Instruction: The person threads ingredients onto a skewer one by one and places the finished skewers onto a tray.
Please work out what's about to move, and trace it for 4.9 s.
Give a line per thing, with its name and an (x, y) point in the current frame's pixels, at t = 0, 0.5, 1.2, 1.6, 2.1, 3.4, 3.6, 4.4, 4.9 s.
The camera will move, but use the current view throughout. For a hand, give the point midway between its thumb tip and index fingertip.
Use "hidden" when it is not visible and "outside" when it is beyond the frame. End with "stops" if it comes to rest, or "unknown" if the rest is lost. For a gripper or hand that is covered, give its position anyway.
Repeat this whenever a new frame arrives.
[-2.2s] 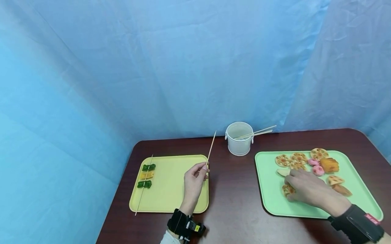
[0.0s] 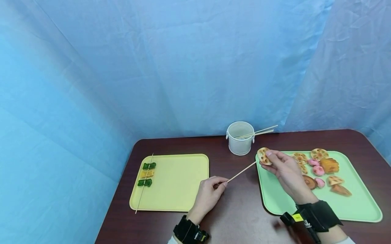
wooden skewer: (232, 178) (233, 179) (235, 177) (239, 175) (242, 174) (245, 165) (246, 164) (235, 164) (231, 164)
lotus root slice: (265, 156) (264, 156) (258, 159) (257, 156) (259, 156) (242, 169) (242, 168) (231, 171) (227, 172)
left hand: (229, 181) (228, 182) (230, 182) (235, 183) (238, 184) (240, 179) (239, 179) (229, 180) (225, 181)
right hand: (267, 152) (266, 152) (261, 155) (258, 156) (258, 156) (241, 167) (241, 167) (274, 161) (289, 162)

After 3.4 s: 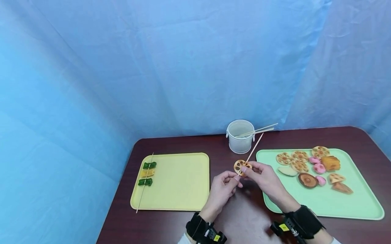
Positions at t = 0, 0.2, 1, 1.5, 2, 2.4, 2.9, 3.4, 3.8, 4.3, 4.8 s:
wooden skewer: (246, 163) (246, 163) (235, 163) (231, 162) (230, 164) (230, 165) (230, 166) (231, 166) (235, 168) (239, 175) (240, 176)
lotus root slice: (243, 167) (242, 167) (231, 170) (227, 171) (226, 173) (225, 172) (226, 173) (227, 174) (230, 176) (234, 181) (235, 182)
pale onion wedge: (288, 171) (288, 171) (288, 171) (288, 171) (288, 171) (285, 172) (285, 172) (279, 164) (269, 157) (265, 152) (266, 149)
left hand: (241, 177) (239, 178) (229, 179) (225, 180) (223, 181) (223, 181) (224, 182) (225, 182) (227, 185) (230, 189) (230, 190)
right hand: (242, 166) (241, 166) (275, 160) (290, 161) (287, 167) (285, 170) (284, 171) (278, 163) (270, 155) (267, 149) (268, 147)

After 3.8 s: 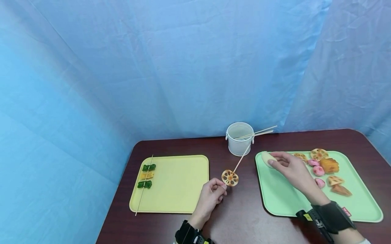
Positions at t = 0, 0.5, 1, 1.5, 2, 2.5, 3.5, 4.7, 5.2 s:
wooden skewer: (235, 169) (239, 177) (240, 178) (240, 179) (242, 177) (244, 174) (244, 172) (241, 171) (241, 172)
lotus root slice: (230, 178) (234, 183) (234, 184) (236, 185) (237, 183) (239, 181) (239, 180) (235, 179) (236, 180)
pale onion wedge: (268, 159) (264, 154) (265, 151) (262, 153) (256, 157) (251, 163) (245, 169) stops
left hand: (227, 187) (230, 191) (230, 192) (231, 193) (234, 191) (235, 189) (236, 188) (232, 188) (232, 188)
right hand: (270, 157) (267, 151) (268, 149) (266, 149) (260, 153) (255, 159) (248, 165) (283, 148) (284, 155)

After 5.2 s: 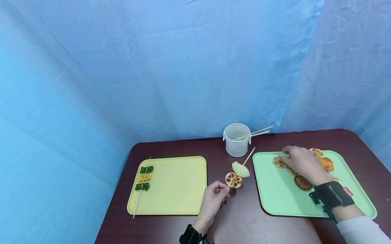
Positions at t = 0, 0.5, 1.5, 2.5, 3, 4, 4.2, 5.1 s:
lotus root slice: (280, 162) (279, 161) (278, 165) (265, 153) (264, 150) (260, 150) (260, 150) (252, 159)
right hand: (280, 155) (279, 159) (278, 162) (267, 150) (267, 148) (264, 147) (263, 147) (254, 156)

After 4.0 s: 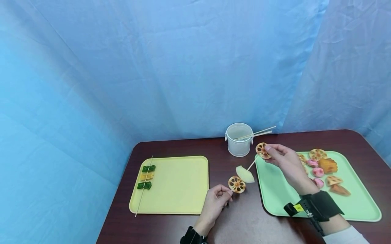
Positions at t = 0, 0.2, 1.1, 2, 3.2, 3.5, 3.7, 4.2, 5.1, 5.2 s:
wooden skewer: (243, 177) (242, 177) (243, 176) (242, 177) (195, 167) (180, 168) (171, 170) (160, 177) (157, 185) (156, 185)
lotus root slice: (237, 184) (237, 185) (239, 183) (237, 185) (192, 173) (178, 173) (170, 176) (159, 181) (156, 185) (156, 185)
pale onion wedge: (245, 174) (245, 175) (246, 172) (244, 175) (198, 162) (183, 162) (174, 165) (162, 170) (159, 176) (159, 176)
lotus root slice: (263, 150) (263, 150) (255, 159) (250, 163) (201, 151) (185, 152) (175, 155) (164, 161) (161, 166) (161, 166)
left hand: (233, 192) (232, 192) (234, 191) (234, 192) (191, 181) (177, 182) (170, 185) (160, 189) (156, 193) (156, 194)
right hand: (267, 148) (266, 147) (257, 156) (251, 161) (259, 157) (259, 157) (260, 157) (261, 158) stops

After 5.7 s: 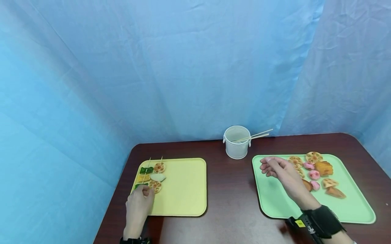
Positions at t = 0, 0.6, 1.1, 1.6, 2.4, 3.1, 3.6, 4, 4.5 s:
wooden skewer: (252, 136) (252, 136) (252, 136) (253, 136) (263, 135) (232, 155) (218, 163) (215, 166) (205, 165)
left hand: (153, 188) (182, 170) (199, 172) (200, 174) (207, 168) (223, 165) (218, 161) (221, 163) (213, 163)
right hand: (265, 160) (275, 151) (271, 131) (274, 128) (305, 138) (270, 159) (257, 164) (252, 167) (259, 168)

